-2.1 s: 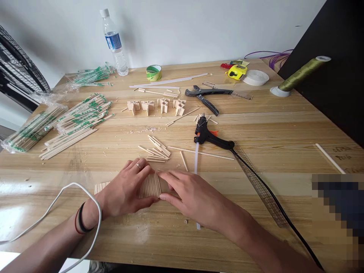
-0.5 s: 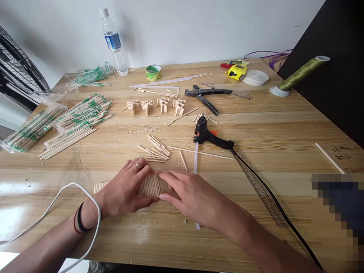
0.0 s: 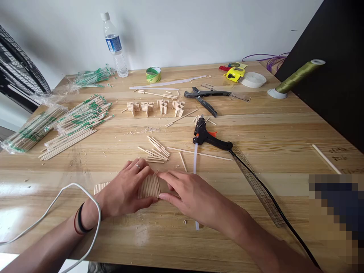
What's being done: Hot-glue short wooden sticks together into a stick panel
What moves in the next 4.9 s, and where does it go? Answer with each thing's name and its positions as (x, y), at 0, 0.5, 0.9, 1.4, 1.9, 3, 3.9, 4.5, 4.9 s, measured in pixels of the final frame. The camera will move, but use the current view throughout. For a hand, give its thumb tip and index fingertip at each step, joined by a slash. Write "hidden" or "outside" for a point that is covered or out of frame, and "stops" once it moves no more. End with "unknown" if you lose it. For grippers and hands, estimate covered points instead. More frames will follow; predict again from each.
wooden stick panel: (145, 187) (145, 188) (145, 188) (145, 188) (145, 187) (138, 175) (138, 177) (136, 176) (139, 173)
black hot glue gun: (205, 136) (205, 136) (205, 136) (205, 136) (205, 136) (202, 135) (196, 144) (196, 150) (197, 151)
left hand: (157, 196)/(155, 178) (157, 197)/(156, 178) (157, 196)/(155, 178) (157, 199)/(154, 179) (157, 197)/(154, 178) (148, 183)/(144, 162) (149, 183)/(142, 166) (148, 184)/(141, 163) (148, 180)/(148, 159)
right hand: (160, 194)/(156, 180) (160, 194)/(156, 181) (160, 194)/(155, 180) (161, 194)/(156, 183) (161, 194)/(156, 180) (206, 142)/(204, 131) (185, 144)/(195, 152) (180, 151)/(194, 163) (180, 152)/(194, 160)

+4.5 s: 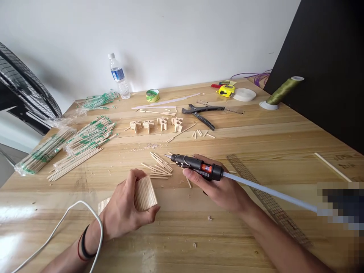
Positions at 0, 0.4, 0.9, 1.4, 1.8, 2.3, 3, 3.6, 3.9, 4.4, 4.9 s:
black hot glue gun: (198, 166) (199, 167) (196, 167) (195, 181) (194, 190) (193, 192) (193, 191) (193, 189) (193, 187) (193, 184) (192, 183)
left hand: (153, 203)/(146, 181) (154, 198)/(153, 176) (154, 192)/(148, 169) (152, 198)/(147, 177) (149, 200)/(148, 180) (146, 200)/(146, 178) (147, 199)/(146, 180) (151, 201)/(149, 182) (151, 204)/(150, 184) (151, 207)/(152, 187) (151, 209)/(153, 189)
right hand: (183, 168)/(197, 179) (183, 168)/(197, 177) (185, 166)/(195, 176) (180, 192)/(193, 195) (180, 205)/(191, 206) (179, 205)/(188, 207) (179, 204)/(189, 206) (178, 203)/(186, 204) (179, 200)/(188, 201) (181, 197)/(178, 183) (179, 192)/(178, 191)

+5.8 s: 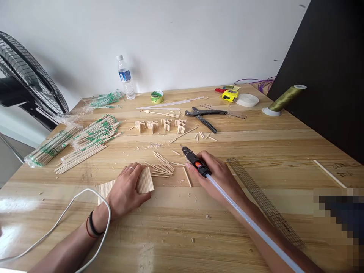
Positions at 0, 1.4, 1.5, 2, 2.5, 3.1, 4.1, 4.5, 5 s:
wooden stick panel: (141, 183) (144, 184) (145, 185) (146, 187) (146, 188) (147, 188) (148, 189) (149, 190) (150, 194)
black hot glue gun: (197, 163) (205, 155) stops
short wooden stick: hidden hidden hidden (164, 180) (165, 178) (165, 179) (174, 181) (174, 182) (177, 178)
left hand: (145, 188)/(148, 171) (148, 191)/(152, 173) (149, 193)/(153, 174) (149, 196)/(155, 175) (150, 197)/(155, 176) (151, 197)/(157, 176) (151, 198)/(158, 178) (154, 199)/(160, 174) (159, 204)/(161, 178)
right hand: (189, 164)/(197, 166) (169, 187)/(163, 180) (169, 186)/(166, 183) (171, 181)/(171, 184) (176, 176)/(173, 182) (173, 184)/(171, 190) (187, 186)/(177, 184) (181, 192)/(167, 180) (170, 190)/(169, 182)

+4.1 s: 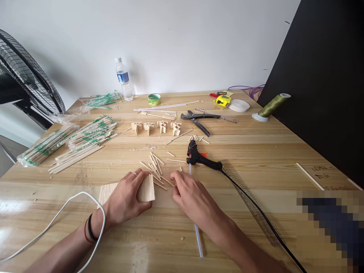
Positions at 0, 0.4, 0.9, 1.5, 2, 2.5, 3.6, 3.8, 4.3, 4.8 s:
wooden stick panel: (142, 190) (143, 191) (144, 194) (144, 193) (145, 196) stops
short wooden stick: (168, 181) (168, 183) (170, 178) (168, 191) (160, 192) stops
left hand: (145, 198)/(152, 178) (148, 199)/(154, 175) (152, 204)/(155, 179) (153, 203)/(155, 178) (156, 206)/(158, 179) (158, 207)/(159, 180) (156, 206)/(158, 180) (156, 206)/(157, 182) (155, 207)/(157, 183) (156, 209)/(157, 186)
right hand: (180, 187)/(170, 184) (174, 192)/(161, 180) (163, 190)/(162, 183) (163, 202)/(162, 182) (160, 208)/(157, 170) (159, 207)/(152, 172) (160, 205)/(153, 178) (160, 206)/(154, 179) stops

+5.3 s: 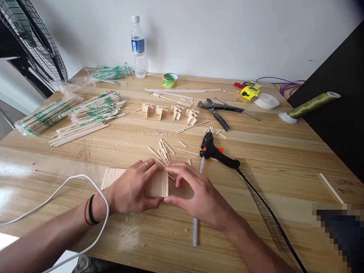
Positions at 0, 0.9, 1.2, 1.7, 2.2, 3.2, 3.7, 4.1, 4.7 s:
right hand: (167, 197)/(163, 171) (168, 198)/(163, 179) stops

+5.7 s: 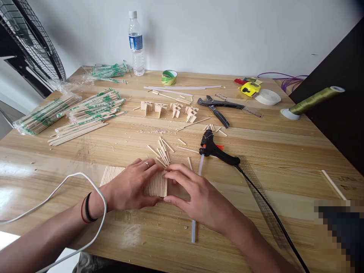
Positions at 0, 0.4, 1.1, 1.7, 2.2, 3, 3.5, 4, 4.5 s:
right hand: (166, 196)/(162, 179) (166, 196)/(162, 178) (167, 193)/(162, 179) (169, 193)/(162, 179) (168, 192)/(161, 180) (168, 192)/(161, 180) (168, 193)/(161, 180) (165, 197)/(161, 173) (165, 197)/(164, 165)

